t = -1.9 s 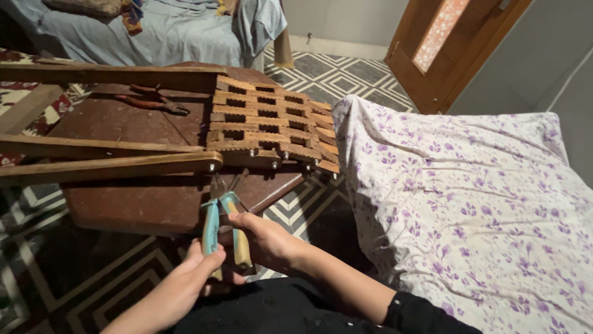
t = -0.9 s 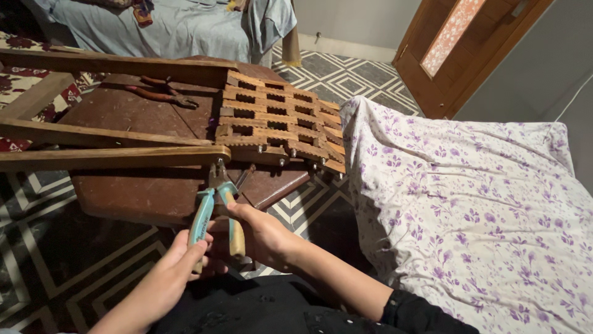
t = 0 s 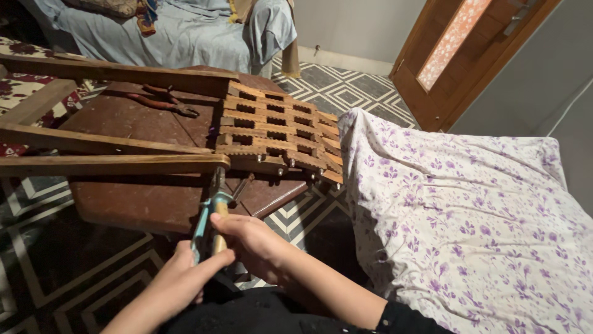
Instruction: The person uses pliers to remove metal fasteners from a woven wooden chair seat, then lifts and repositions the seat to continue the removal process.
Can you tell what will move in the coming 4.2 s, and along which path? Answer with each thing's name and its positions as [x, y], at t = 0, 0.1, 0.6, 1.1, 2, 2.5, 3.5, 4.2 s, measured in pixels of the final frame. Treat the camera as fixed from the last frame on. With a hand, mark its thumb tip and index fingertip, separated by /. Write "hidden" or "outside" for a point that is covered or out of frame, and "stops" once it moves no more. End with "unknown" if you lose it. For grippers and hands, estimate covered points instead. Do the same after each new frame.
teal and yellow handled pliers: [213, 211] [212, 210] [196, 207] [203, 209] [210, 216] [219, 215] stops
left hand: [234, 249]/[206, 259] [222, 248]/[203, 267] [152, 232]/[207, 248] [152, 231]/[225, 241] [201, 255]/[220, 258] [196, 252]/[221, 253] [197, 250]/[215, 260] [226, 265]/[218, 250]
right hand: [214, 216]/[204, 230] [204, 219]/[207, 236] [211, 215]/[190, 234] [220, 212]/[180, 223] [222, 221]/[179, 239] [235, 221]/[201, 221] [232, 217]/[197, 220] [229, 212]/[210, 230]

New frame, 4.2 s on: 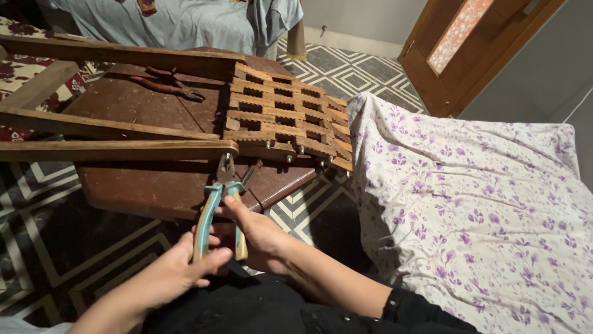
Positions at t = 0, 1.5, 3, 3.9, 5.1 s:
left hand: [227, 250]/[219, 234] [213, 244]/[217, 255] [216, 255]/[221, 246] [214, 254]/[236, 243] [217, 249]/[211, 259]
right hand: [229, 196]/[211, 215] [206, 228]/[207, 228] [209, 225]/[234, 217] [233, 210]/[219, 216] [222, 210]/[215, 224]

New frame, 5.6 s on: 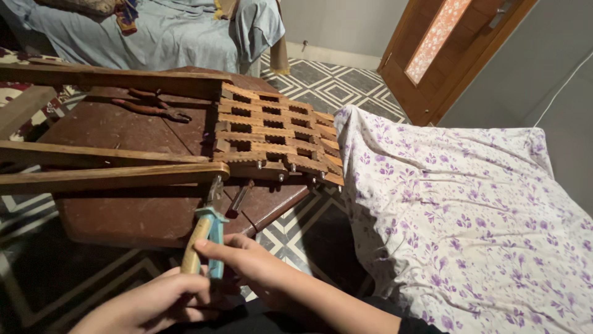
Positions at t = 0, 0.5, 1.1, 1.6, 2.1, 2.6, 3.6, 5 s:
teal and yellow handled pliers: [208, 227] [186, 228] [167, 215] [162, 210] stops
left hand: [213, 287]/[212, 274] [125, 266]/[156, 228] [149, 243]/[154, 186] [147, 195]/[139, 164] [131, 199]/[136, 159] [130, 199]/[133, 159] stops
right hand: [201, 243]/[201, 260] [234, 242]/[219, 245] [262, 215]/[249, 212] [236, 183]/[224, 191] [225, 180]/[214, 184] [226, 181]/[220, 184] [269, 166]/[255, 171] [265, 160]/[256, 164]

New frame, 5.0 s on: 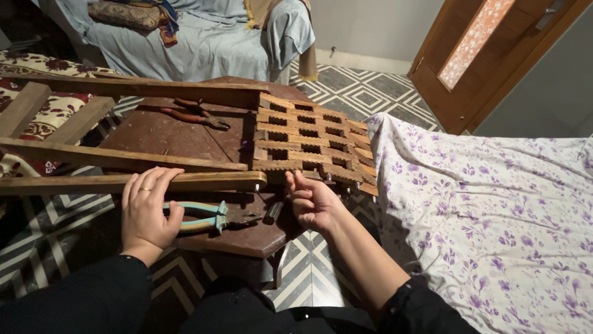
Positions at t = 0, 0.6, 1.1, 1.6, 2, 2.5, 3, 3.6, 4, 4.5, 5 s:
right hand: [299, 168]/[290, 172] [304, 171]/[287, 177] [296, 173]/[284, 171] [295, 172]/[288, 176] [301, 172]/[291, 175] [297, 172]/[288, 171] [298, 170]/[291, 172] [296, 172]/[288, 172] [297, 175]/[291, 175] [317, 183]/[302, 176] [319, 185]/[310, 182]

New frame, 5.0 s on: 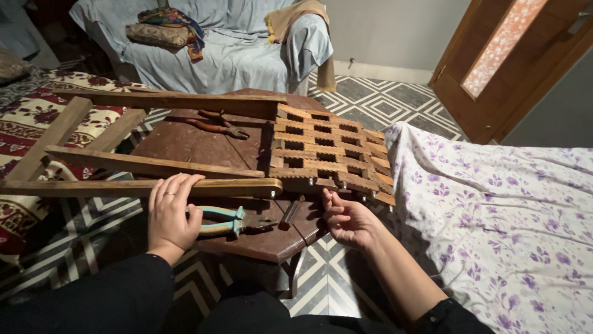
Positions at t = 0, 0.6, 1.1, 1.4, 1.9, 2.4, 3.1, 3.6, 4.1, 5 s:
teal and yellow handled pliers: [227, 222] [227, 222] [227, 222] [227, 222] [227, 222] [230, 223] [266, 205] [262, 189] [257, 188] [255, 194]
left hand: [192, 205]/[197, 176] [194, 207]/[201, 178] [195, 206]/[201, 177] [196, 207]/[203, 179] [196, 209]/[201, 179] [204, 214]/[201, 178] stops
right hand: [335, 193]/[326, 190] [329, 196]/[324, 203] [324, 207]/[308, 214] [278, 242]/[274, 234] [275, 243]/[270, 218] [273, 234]/[272, 220] [305, 192]/[310, 185] [271, 167]/[279, 157] [250, 183]/[262, 171] [249, 219]/[259, 198]

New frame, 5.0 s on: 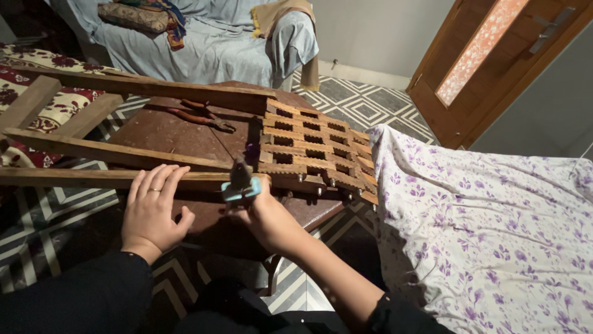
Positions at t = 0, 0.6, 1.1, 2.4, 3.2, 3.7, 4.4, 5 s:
teal and yellow handled pliers: [241, 188] [323, 193] [324, 229] stops
left hand: [186, 208]/[184, 167] [182, 206]/[180, 165] [194, 191]/[181, 176] stops
right hand: [234, 213]/[245, 192] [310, 195]/[302, 198] [331, 249]/[316, 234] [330, 248]/[329, 236] [334, 246]/[326, 229] [335, 248]/[305, 220] [334, 247]/[320, 226] [333, 248]/[318, 227]

